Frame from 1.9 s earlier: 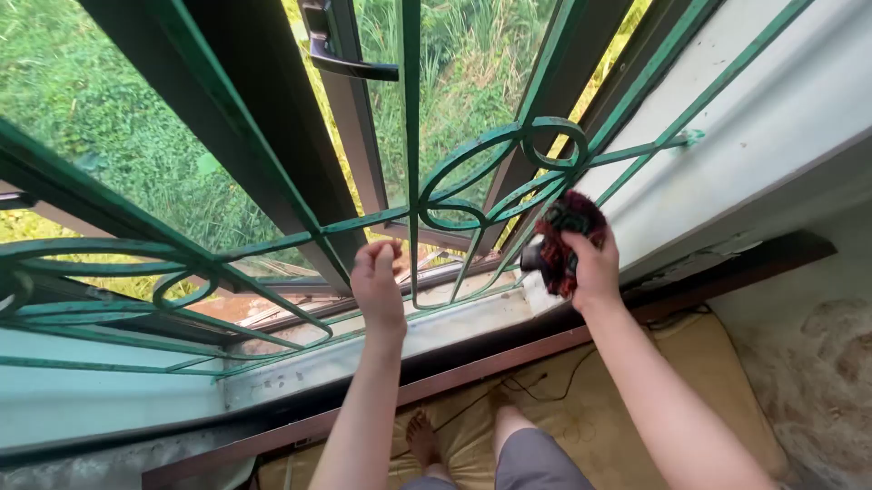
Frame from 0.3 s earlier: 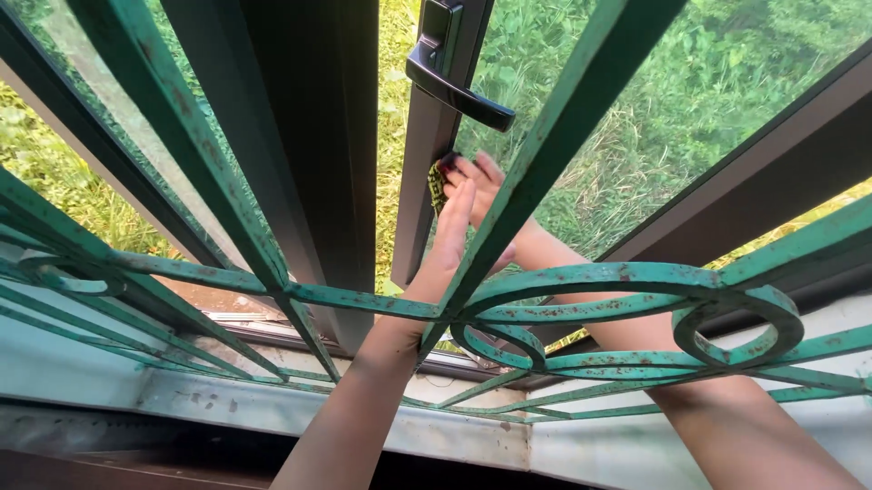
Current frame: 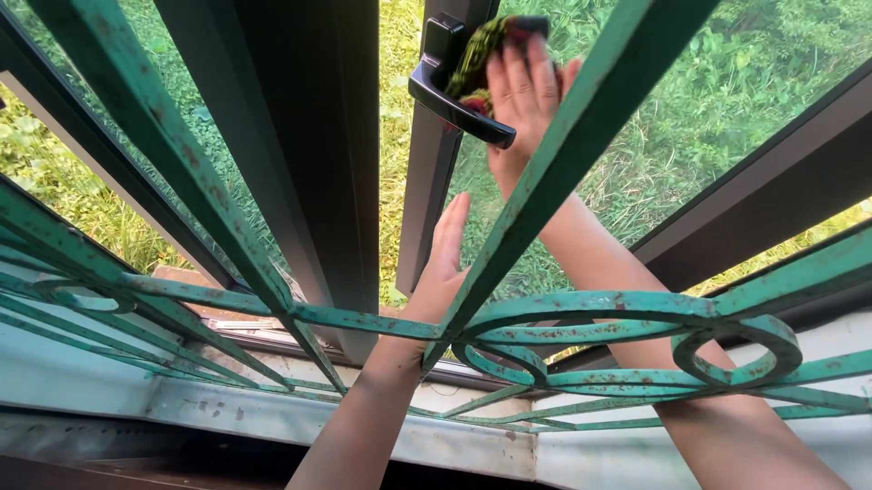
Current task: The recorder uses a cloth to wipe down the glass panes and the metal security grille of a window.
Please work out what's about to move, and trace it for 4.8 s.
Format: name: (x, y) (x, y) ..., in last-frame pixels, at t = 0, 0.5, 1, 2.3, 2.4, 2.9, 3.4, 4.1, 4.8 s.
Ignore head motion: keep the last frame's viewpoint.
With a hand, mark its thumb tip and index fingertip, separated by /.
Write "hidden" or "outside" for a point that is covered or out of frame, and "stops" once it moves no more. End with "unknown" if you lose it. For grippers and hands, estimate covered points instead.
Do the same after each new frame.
red, black and yellow patterned cloth: (488, 61) (485, 105) (503, 110) (446, 125) (450, 120) (478, 154) (422, 198) (442, 160) (415, 180)
left hand: (498, 258)/(462, 192) (497, 260)/(457, 194) (478, 249)/(447, 194) (415, 118)/(405, 97) (422, 106)/(404, 86) (484, 136)/(469, 129) (423, 187)/(400, 180) (463, 169)/(418, 130) (434, 182)/(401, 172)
right hand: (484, 108)/(488, 67) (484, 135)/(478, 89) (499, 137)/(502, 111) (595, 169)/(634, 121) (599, 167)/(629, 129) (580, 163)/(603, 136) (578, 163)/(591, 141) (583, 177)/(578, 131) (575, 175)/(573, 130)

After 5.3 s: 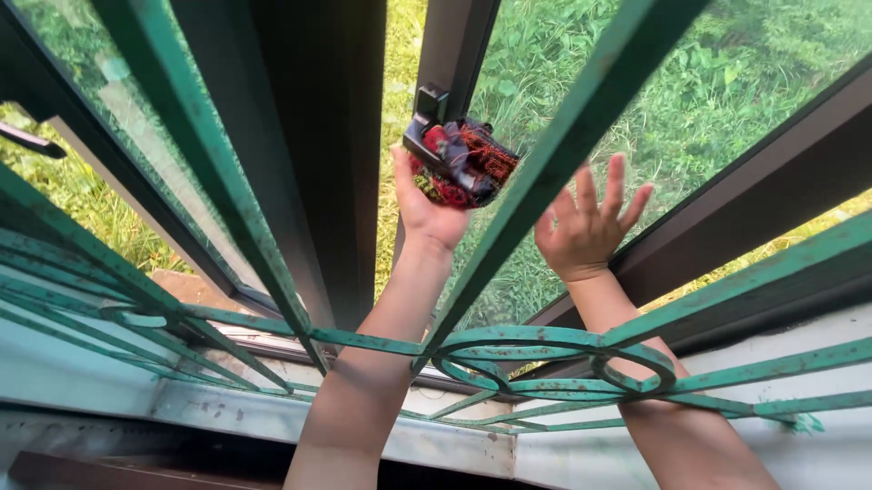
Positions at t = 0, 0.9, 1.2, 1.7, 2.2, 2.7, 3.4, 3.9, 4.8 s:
red, black and yellow patterned cloth: (463, 163) (469, 139) (412, 124) (478, 126) (477, 106) (441, 197) (559, 184) (511, 179) (452, 259)
left hand: (393, 147)/(433, 129) (477, 162)/(467, 133) (481, 154)/(452, 111) (470, 130)/(469, 87) (465, 123)/(458, 68) (447, 182)/(439, 172) (461, 297)/(477, 290) (415, 320)/(427, 352) (393, 329)/(411, 358)
right hand: (540, 196)/(558, 165) (552, 203)/(547, 171) (554, 202)/(546, 175) (549, 203)/(543, 176) (548, 205)/(539, 178) (539, 235)/(543, 193) (528, 229)/(514, 200) (502, 214)/(497, 198) (472, 280)/(454, 274)

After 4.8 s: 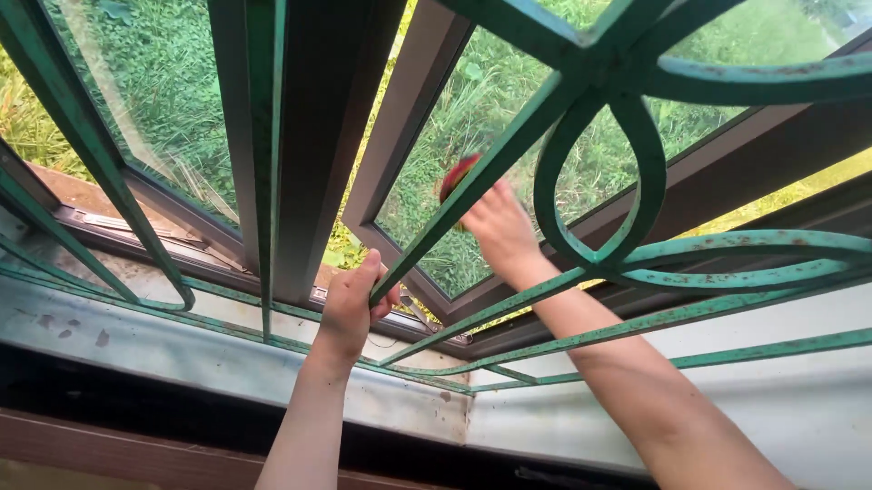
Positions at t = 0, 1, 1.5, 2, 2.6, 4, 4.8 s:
red, black and yellow patterned cloth: (461, 184) (512, 66) (496, 78) (430, 158) (436, 142) (427, 174) (429, 167)
left hand: (373, 256)/(392, 302) (363, 266)/(383, 304) (376, 251)/(387, 249) (385, 208)/(393, 165) (338, 234)/(337, 192) (357, 233)/(363, 206) (338, 228)/(342, 196)
right hand: (481, 216)/(460, 204) (486, 119)/(497, 78) (488, 126)/(484, 104) (452, 183)/(430, 160) (461, 167)/(430, 151) (422, 157)/(406, 142) (446, 208)/(417, 192)

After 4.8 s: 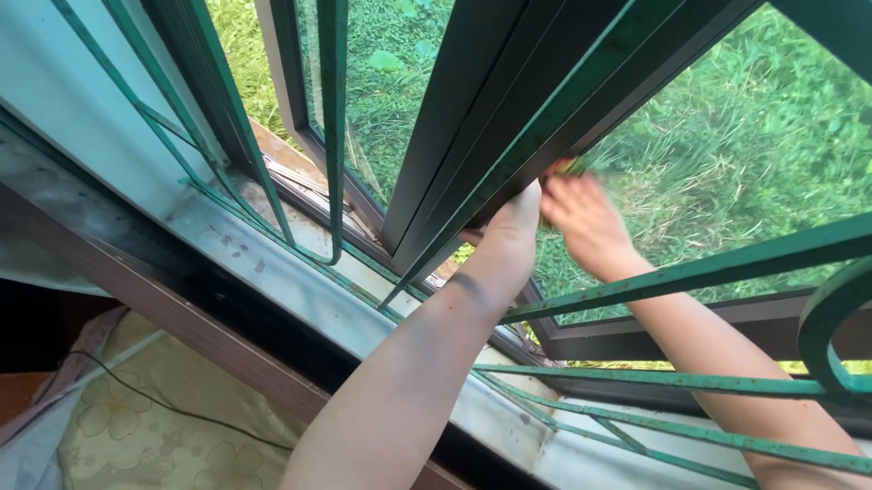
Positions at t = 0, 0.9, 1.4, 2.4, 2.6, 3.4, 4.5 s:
red, black and yellow patterned cloth: (561, 174) (614, 309) (669, 357) (831, 403) outside outside (805, 390)
left hand: (454, 211)/(466, 181) (516, 253)/(529, 227) (552, 287)/(554, 275) (687, 342)/(683, 326) (694, 369)/(685, 367) (790, 425)/(776, 407) (677, 415)/(672, 402)
right hand: (565, 219)/(541, 196) (616, 320)/(609, 304) (677, 363)/(676, 340) (795, 417)/(825, 399) outside outside (731, 374)/(766, 359)

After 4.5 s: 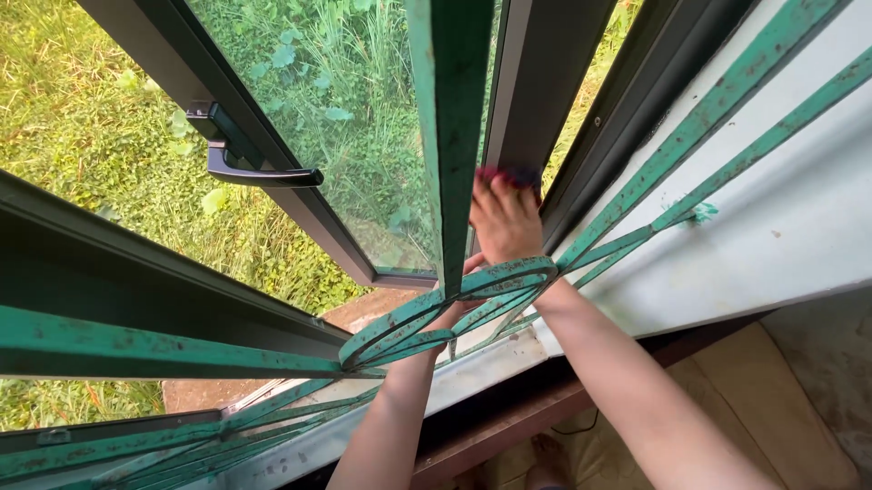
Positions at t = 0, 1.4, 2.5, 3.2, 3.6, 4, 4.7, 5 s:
red, black and yellow patterned cloth: (504, 184) (535, 244) (539, 239) (483, 251) (470, 235) (467, 284) (483, 272) (490, 279)
left hand: (475, 276)/(484, 260) (442, 326)/(443, 322) (524, 258)/(541, 234) (481, 264)/(478, 246) (486, 245)/(461, 232) (476, 276)/(466, 268) (481, 262)/(484, 259) (493, 276)/(483, 268)
right hand: (474, 220)/(470, 198) (512, 279)/(528, 251) (529, 354)/(547, 318) (532, 352)/(543, 320) (532, 352)/(541, 324) (533, 352)/(539, 329) (533, 351)/(537, 333) (536, 351)/(539, 337)

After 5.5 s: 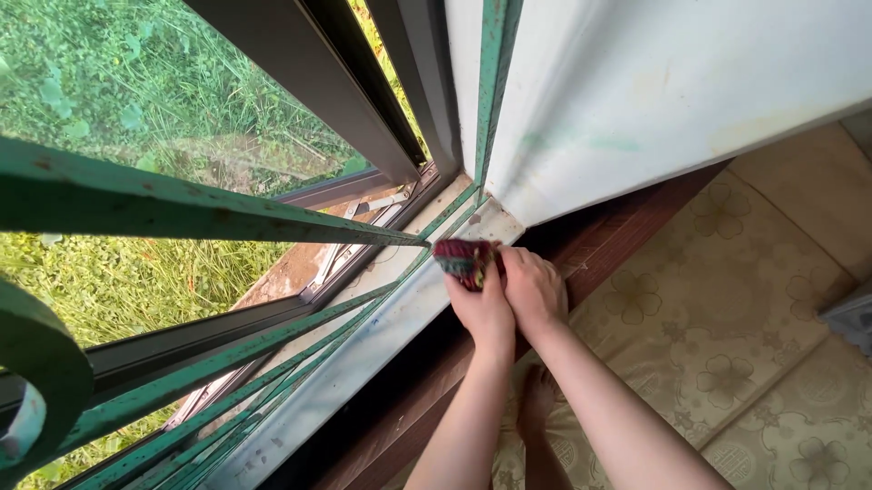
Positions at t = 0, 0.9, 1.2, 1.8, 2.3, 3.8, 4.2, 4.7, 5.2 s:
red, black and yellow patterned cloth: (465, 260) (444, 180) (456, 164) (454, 182) (392, 183) (431, 191) (455, 272) (398, 260) (346, 204)
left hand: (476, 254)/(449, 250) (454, 192)/(436, 177) (465, 184)/(447, 164) (460, 192)/(449, 181) (417, 178)/(393, 186) (450, 217)/(433, 209) (450, 288)/(442, 267) (350, 314)/(353, 303) (322, 269)/(326, 249)
right hand: (504, 265)/(501, 250) (506, 274)/(501, 236) (502, 288)/(501, 231) (501, 279)/(505, 221) (505, 275)/(511, 225) (498, 268)/(499, 251) (476, 286)/(477, 246) (388, 267)/(385, 213) (351, 214)/(330, 181)

